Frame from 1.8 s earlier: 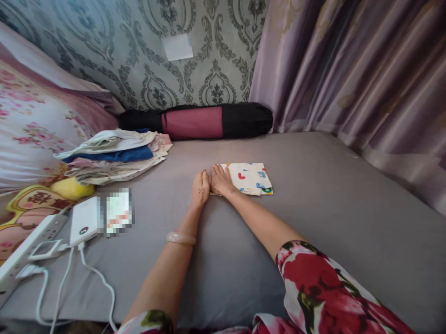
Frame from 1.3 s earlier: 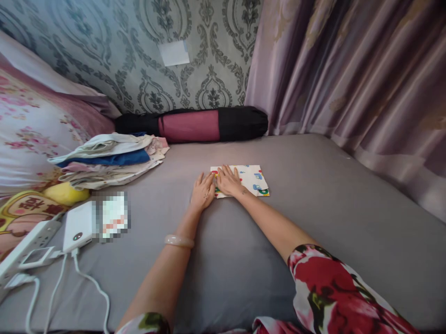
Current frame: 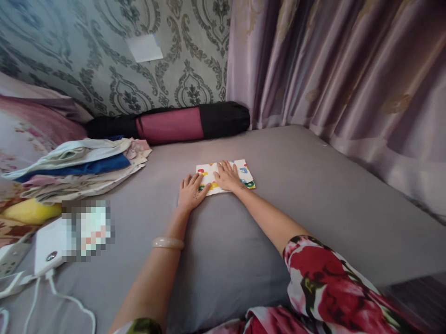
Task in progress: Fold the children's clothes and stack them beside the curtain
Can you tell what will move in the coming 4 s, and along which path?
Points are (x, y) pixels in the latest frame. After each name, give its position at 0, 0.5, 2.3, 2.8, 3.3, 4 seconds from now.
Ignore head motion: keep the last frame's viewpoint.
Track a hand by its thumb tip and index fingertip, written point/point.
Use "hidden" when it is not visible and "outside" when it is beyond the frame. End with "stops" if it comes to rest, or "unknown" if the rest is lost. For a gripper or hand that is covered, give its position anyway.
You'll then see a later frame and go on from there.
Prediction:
white garment with colorful letter print: (225, 177) (225, 177) (222, 181) (219, 179) (256, 173) (342, 179)
left hand: (209, 185)/(204, 175) (209, 186)/(203, 175) (202, 172)/(199, 178) (204, 163)/(196, 169) (237, 160)/(235, 163) (321, 174)/(320, 175)
right hand: (215, 172)/(218, 163) (227, 169)/(233, 161) (245, 173)/(244, 168) (242, 172)/(242, 170) (278, 167)/(279, 166) (368, 166)/(368, 164)

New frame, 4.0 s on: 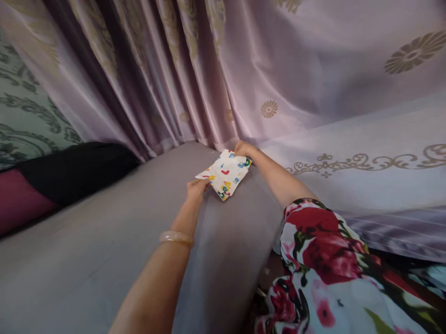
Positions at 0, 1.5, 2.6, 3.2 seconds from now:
right hand: (234, 158)/(235, 156) (227, 165)/(233, 160) (211, 178)/(212, 172) (183, 187)/(182, 177)

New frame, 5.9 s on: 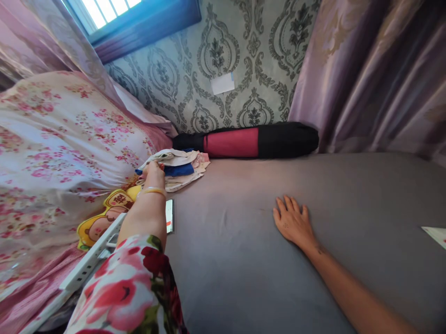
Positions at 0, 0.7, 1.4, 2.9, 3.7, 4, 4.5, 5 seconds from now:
white long-sleeved baby cardigan: (171, 158) (198, 162) (267, 189) (290, 230) (294, 221) (294, 197) (284, 148) (289, 165)
left hand: (159, 154)/(158, 155) (184, 144)/(190, 146) (256, 166)/(259, 170) unknown
right hand: (277, 210)/(278, 199) (276, 210)/(278, 199) (272, 206)/(273, 192) (299, 209)/(296, 213) (315, 198)/(312, 201) (327, 169)/(323, 174) (346, 109)/(332, 114) (336, 117)/(327, 124)

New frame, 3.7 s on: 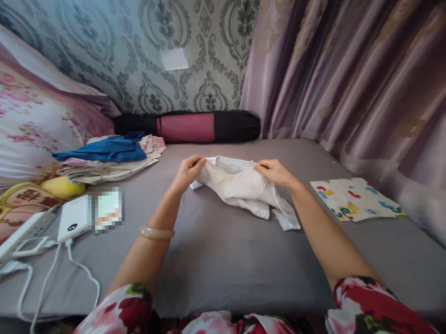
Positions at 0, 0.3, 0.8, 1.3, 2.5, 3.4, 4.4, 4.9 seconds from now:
white long-sleeved baby cardigan: (237, 185) (236, 165) (228, 124) (234, 140) (227, 145) (227, 198) (225, 191) (225, 187)
left hand: (206, 160)/(208, 163) (207, 136)/(208, 139) (191, 87)/(192, 90) (200, 103)/(199, 105) (193, 115)/(197, 115) (202, 166)/(205, 166) (213, 158)/(213, 158) (213, 156)/(214, 157)
right hand: (252, 167)/(252, 171) (259, 144)/(258, 149) (268, 96)/(261, 100) (264, 102)/(260, 108) (266, 112)/(261, 114) (244, 165)/(243, 166) (238, 158)/(236, 160) (237, 156)/(235, 158)

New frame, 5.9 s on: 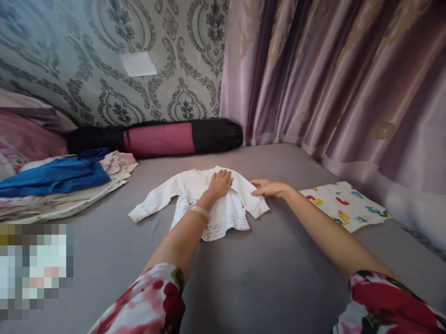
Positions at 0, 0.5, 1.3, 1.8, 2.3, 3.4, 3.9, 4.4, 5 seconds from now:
left hand: (232, 180)/(231, 173) (238, 182)/(232, 173) (241, 186)/(233, 170) (242, 185)/(232, 170) (230, 195)/(224, 183) (152, 204)/(155, 203) (144, 205)/(139, 209) unknown
right hand: (250, 196)/(244, 188) (267, 181)/(266, 177) (244, 175)/(242, 171) (248, 182)/(249, 176) (242, 178)/(238, 173) (196, 176)/(190, 174) (184, 180)/(183, 175) (181, 181)/(182, 174) (176, 183)/(179, 174)

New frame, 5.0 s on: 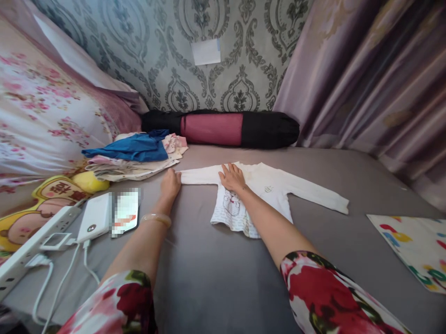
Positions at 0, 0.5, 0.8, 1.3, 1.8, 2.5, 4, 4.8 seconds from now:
left hand: (179, 173)/(176, 172) (191, 195)/(187, 191) (216, 226)/(211, 213) (218, 211)/(215, 212) (215, 213)/(216, 204) (203, 218)/(209, 212) (238, 212)/(243, 203) (248, 225)/(241, 233)
right hand: (220, 172)/(223, 164) (279, 182)/(276, 176) (300, 229)/(294, 214) (291, 227)/(287, 218) (289, 228)/(288, 215) (304, 237)/(284, 227) (257, 229)/(253, 208) (257, 230)/(254, 229)

